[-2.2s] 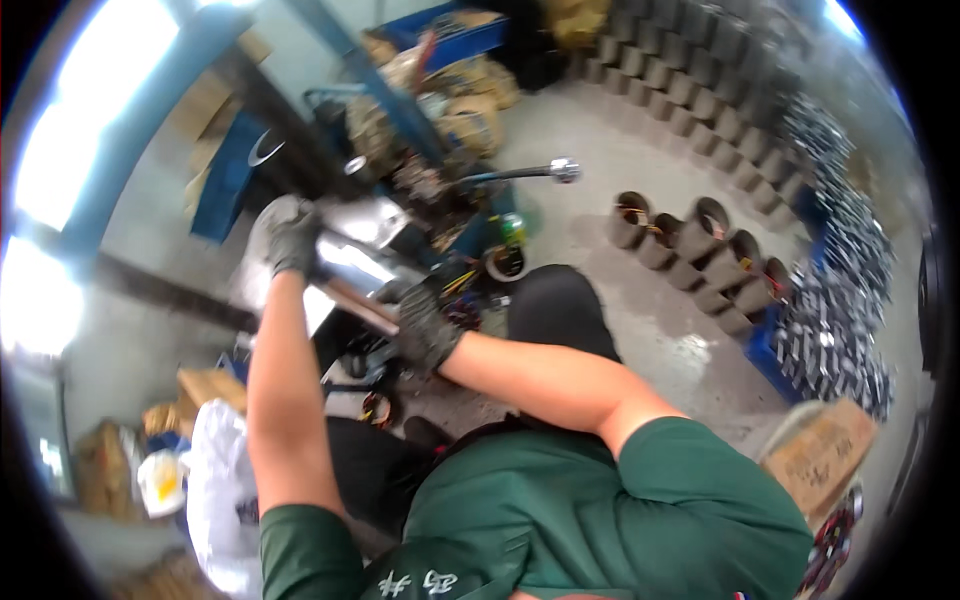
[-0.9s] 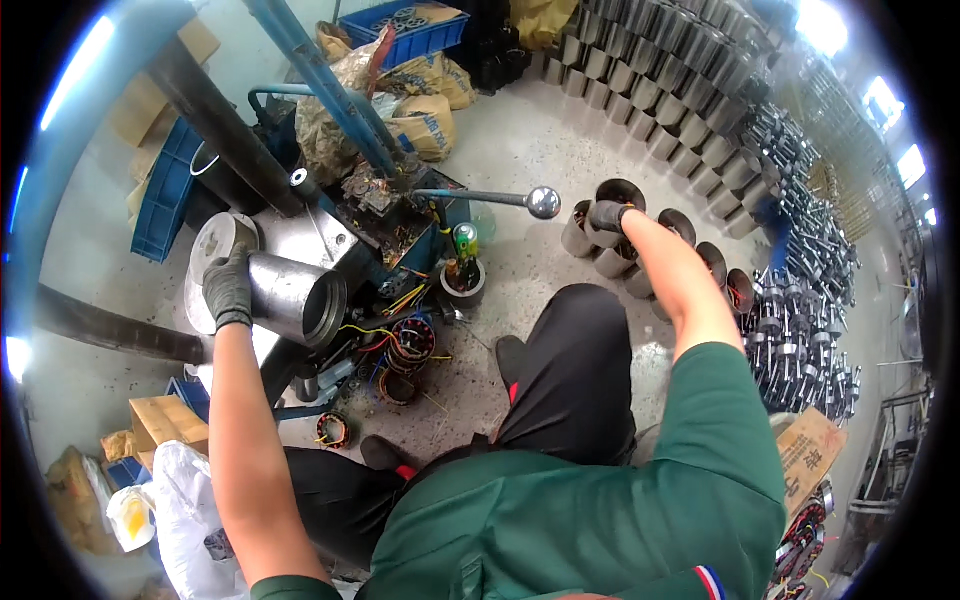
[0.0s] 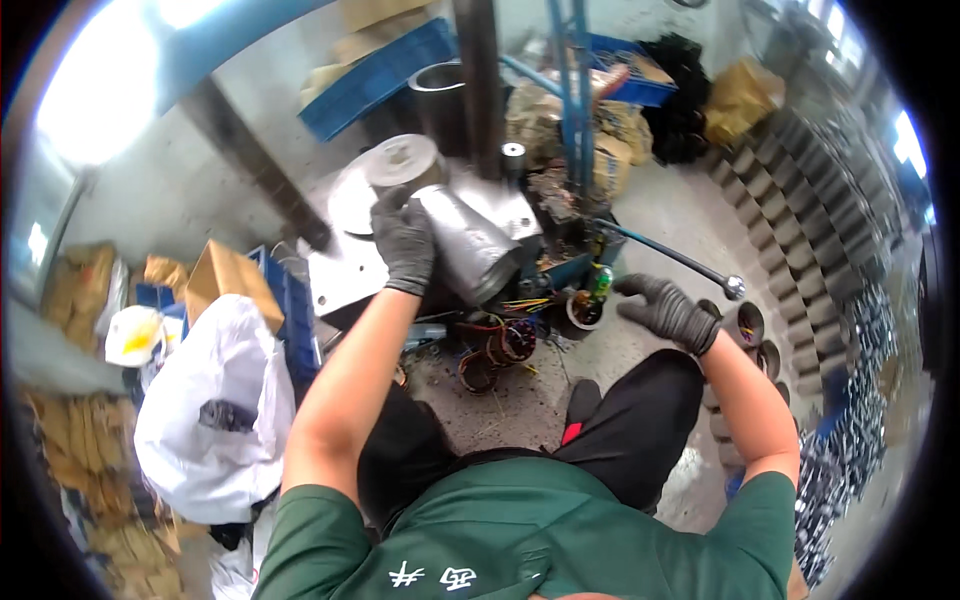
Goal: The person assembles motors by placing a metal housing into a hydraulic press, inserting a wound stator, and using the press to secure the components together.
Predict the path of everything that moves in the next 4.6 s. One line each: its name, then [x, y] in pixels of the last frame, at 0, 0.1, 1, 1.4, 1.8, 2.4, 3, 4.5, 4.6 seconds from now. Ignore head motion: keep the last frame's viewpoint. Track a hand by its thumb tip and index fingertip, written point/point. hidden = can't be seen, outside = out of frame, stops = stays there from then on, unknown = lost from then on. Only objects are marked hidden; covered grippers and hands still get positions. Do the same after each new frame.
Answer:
empty steel motor housing: [463, 244] [460, 244] [425, 152] [421, 123] [406, 126] [377, 166] [376, 166] [377, 129] [377, 129]
wound stator with colored leads: [514, 340] [514, 340] [514, 340] [514, 340] [514, 340] [514, 340] [524, 341] [499, 244] [492, 239]
left hand: [415, 201]/[402, 192] [415, 213]/[400, 204] [414, 176]/[433, 170] [438, 158]/[454, 155] [380, 187]/[391, 187] [349, 192]/[363, 190] [381, 198]/[387, 197] [433, 245]/[462, 243] [446, 252]/[473, 240]
right hand: [621, 309]/[617, 287] [572, 322]/[567, 292] [416, 199]/[420, 180] [449, 122]/[432, 127] [388, 49]/[373, 67] [455, 312]/[444, 302] [536, 331]/[542, 326] [539, 204]/[521, 216] [538, 200]/[525, 217]

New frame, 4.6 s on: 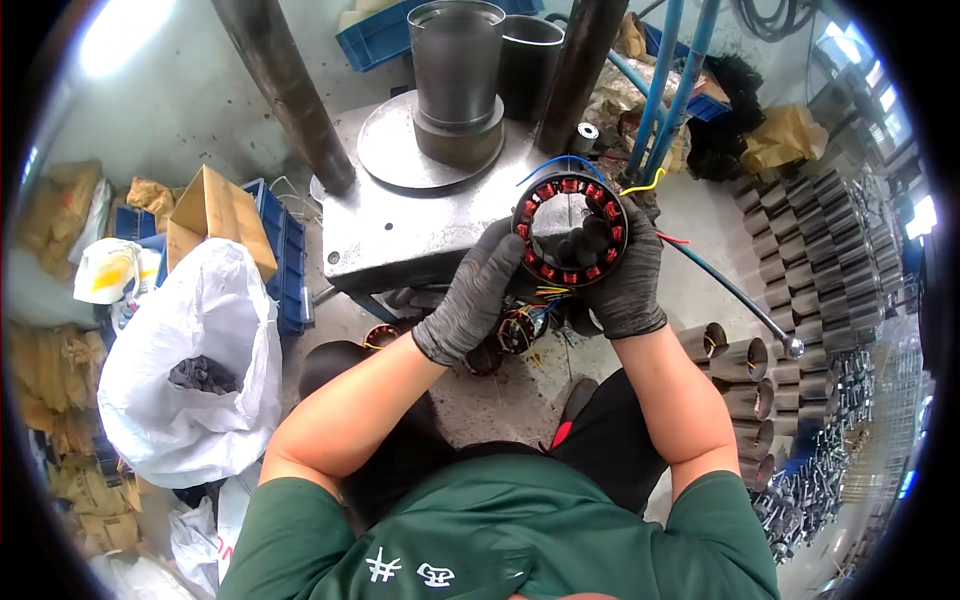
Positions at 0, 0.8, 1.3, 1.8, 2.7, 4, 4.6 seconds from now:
wound stator with colored leads: [569, 229] [556, 242] [554, 228] [470, 203] [432, 202] [469, 225] [486, 246]
thin metal rod tool: hidden hidden hidden hidden hidden [567, 274] [531, 304]
left hand: [518, 234]/[538, 223] [506, 253]/[502, 236] [517, 277]/[503, 264] [462, 218]/[462, 194] [415, 217]/[409, 175] [458, 221]/[458, 202] [486, 242]/[480, 220]
right hand: [623, 198]/[608, 214] [603, 203]/[588, 209] [598, 187]/[580, 188] [532, 198]/[534, 178] [583, 228]/[566, 217] [561, 269]/[548, 256] [523, 295]/[519, 282]

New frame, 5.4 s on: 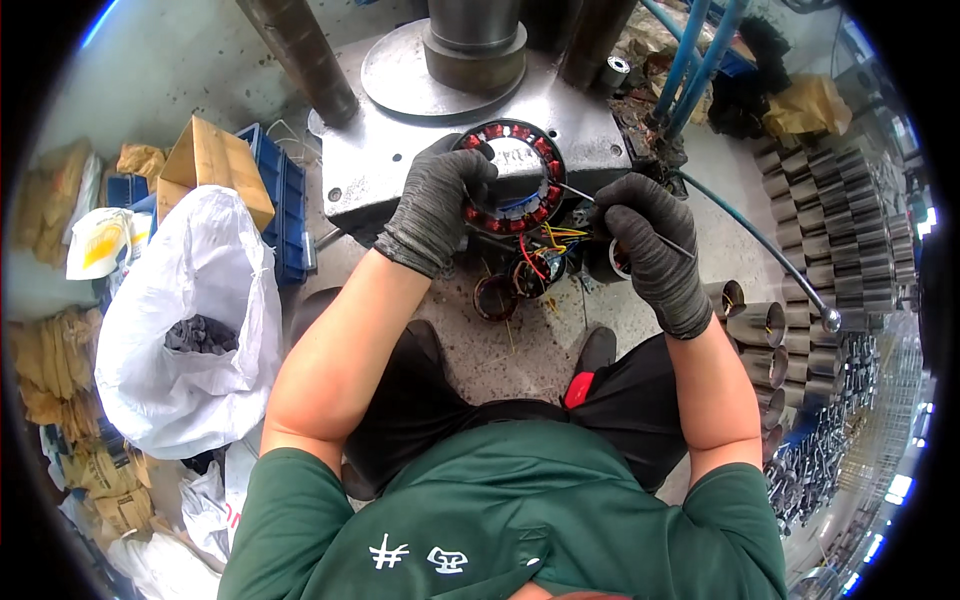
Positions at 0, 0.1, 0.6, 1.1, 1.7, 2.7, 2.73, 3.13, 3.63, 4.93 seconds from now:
wound stator with colored leads: [507, 177] [510, 178] [518, 189] [516, 191] [518, 194] [515, 192] [516, 192] [520, 198] [531, 212] [532, 216]
thin metal rod tool: [626, 217] [627, 218] [644, 219] [639, 213] [622, 225] [642, 215] [643, 216] [654, 207] [648, 205] [649, 227]
left hand: [486, 169]/[490, 159] [488, 167]/[493, 153] [499, 181]/[505, 160] [494, 178]/[500, 167] [501, 184]/[506, 168] [493, 179]/[500, 163] [494, 178]/[501, 163] [502, 186]/[509, 167] [521, 202]/[525, 184] [521, 202]/[528, 183]
right hand: [611, 213]/[601, 204] [606, 214]/[597, 205] [625, 207]/[614, 201] [621, 204]/[604, 192] [599, 217]/[591, 209] [620, 206]/[607, 200] [620, 206]/[606, 201] [642, 198]/[620, 187] [637, 194]/[616, 190] [616, 216]/[607, 213]

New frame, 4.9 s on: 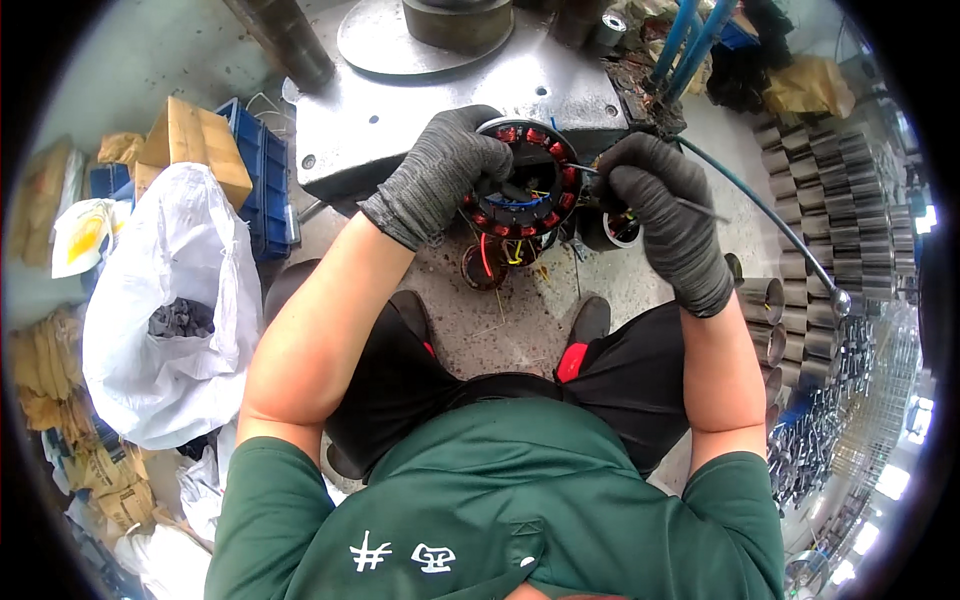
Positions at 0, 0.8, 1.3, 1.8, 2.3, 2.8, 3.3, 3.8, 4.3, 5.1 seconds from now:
wound stator with colored leads: [521, 177] [520, 177] [559, 130] [495, 119] [493, 119] [497, 121] [501, 119] [503, 119] [501, 115] [523, 121]
thin metal rod tool: [650, 189] [615, 137] [637, 154] [670, 163] [638, 172] [643, 176] [644, 175] [643, 167] [617, 192] [634, 208]
left hand: [507, 162]/[516, 142] [515, 158]/[522, 133] [533, 124]/[515, 90] [469, 127]/[470, 95] [460, 124]/[465, 87] [466, 121]/[467, 83] [475, 117]/[474, 79] [475, 118]/[472, 81] [480, 99]/[465, 71] [517, 123]/[500, 73]
right hand: [614, 176]/[603, 173] [614, 139]/[596, 129] [596, 143]/[582, 131] [675, 159]/[639, 125] [643, 169]/[619, 151] [645, 171]/[623, 156] [648, 169]/[625, 155] [660, 167]/[624, 146] [637, 208]/[612, 182] [599, 196]/[588, 189]

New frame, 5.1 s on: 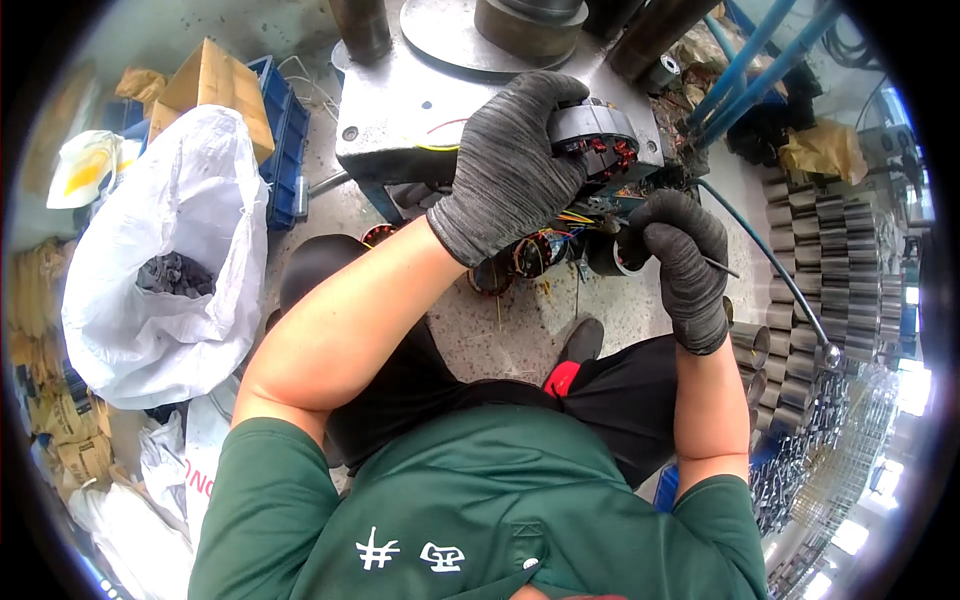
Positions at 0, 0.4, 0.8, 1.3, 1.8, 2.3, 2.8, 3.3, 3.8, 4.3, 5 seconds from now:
wound stator with colored leads: [588, 142] [562, 148] [578, 178] [596, 144] [543, 123] [559, 136] [557, 141] [534, 122] [531, 120] [548, 131] [556, 144]
thin metal rod tool: [675, 244] [719, 196] [647, 196] [675, 205] [723, 213] [688, 211] [640, 238] [689, 224] [686, 215] [692, 212] [684, 207]
left hand: [581, 143]/[578, 92] [556, 132]/[546, 97] [570, 158]/[567, 120] [590, 145]/[572, 105] [523, 119]/[525, 83] [537, 130]/[541, 93] [544, 147]/[545, 92] [524, 120]/[525, 73] [503, 114]/[516, 83] [521, 126]/[528, 105] [533, 149]/[548, 91]
right hand: [647, 228]/[634, 219] [720, 198]/[707, 169] [614, 199]/[605, 171] [627, 178]/[609, 153] [717, 205]/[698, 170] [686, 208]/[664, 186] [619, 209]/[612, 191] [678, 221]/[662, 203] [681, 209]/[662, 185] [690, 212]/[668, 184] [683, 195]/[661, 178]

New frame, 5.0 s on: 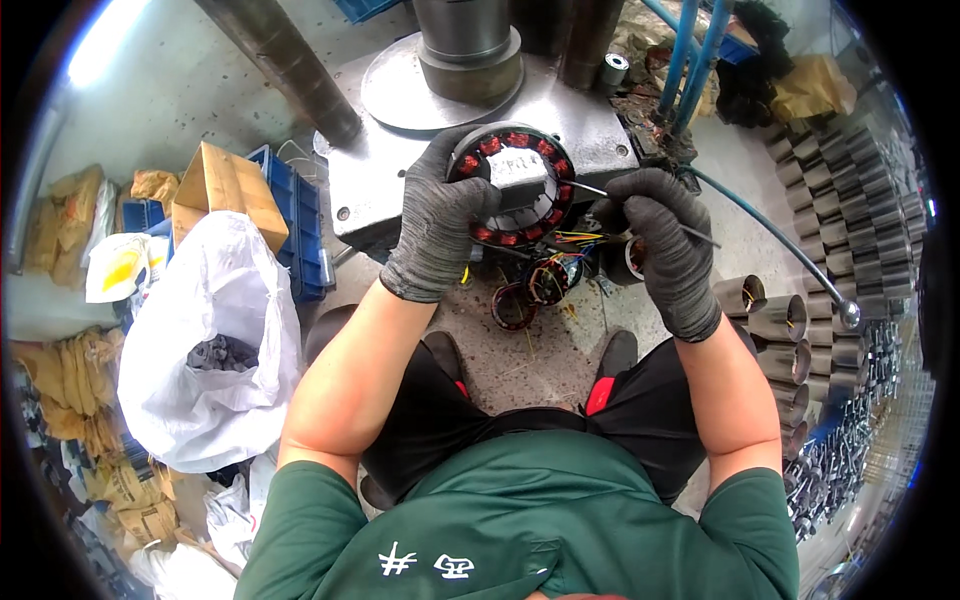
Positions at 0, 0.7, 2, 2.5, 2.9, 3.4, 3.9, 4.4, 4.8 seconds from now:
wound stator with colored leads: [510, 183] [533, 195] [499, 176] [513, 177] [516, 184] [506, 175] [438, 141] [463, 150] [535, 174]
thin metal rod tool: [642, 208] [614, 205] [662, 198] [648, 203] [622, 221] [616, 229] [622, 114] hidden hidden
left hand: [487, 195]/[493, 134] [525, 193]/[506, 132] [467, 182]/[469, 129] [482, 183]/[481, 124] [516, 177]/[486, 133] [492, 179]/[478, 127] [465, 153]/[420, 112] [470, 172]/[452, 126] [509, 209]/[500, 129]
right hand: [636, 197]/[614, 186] [571, 203]/[565, 184] [675, 200]/[652, 178] [649, 202]/[629, 184] [599, 210]/[587, 200] [594, 217]/[584, 202] [633, 128]/[625, 117] [588, 153]/[606, 108] [509, 250]/[542, 126]

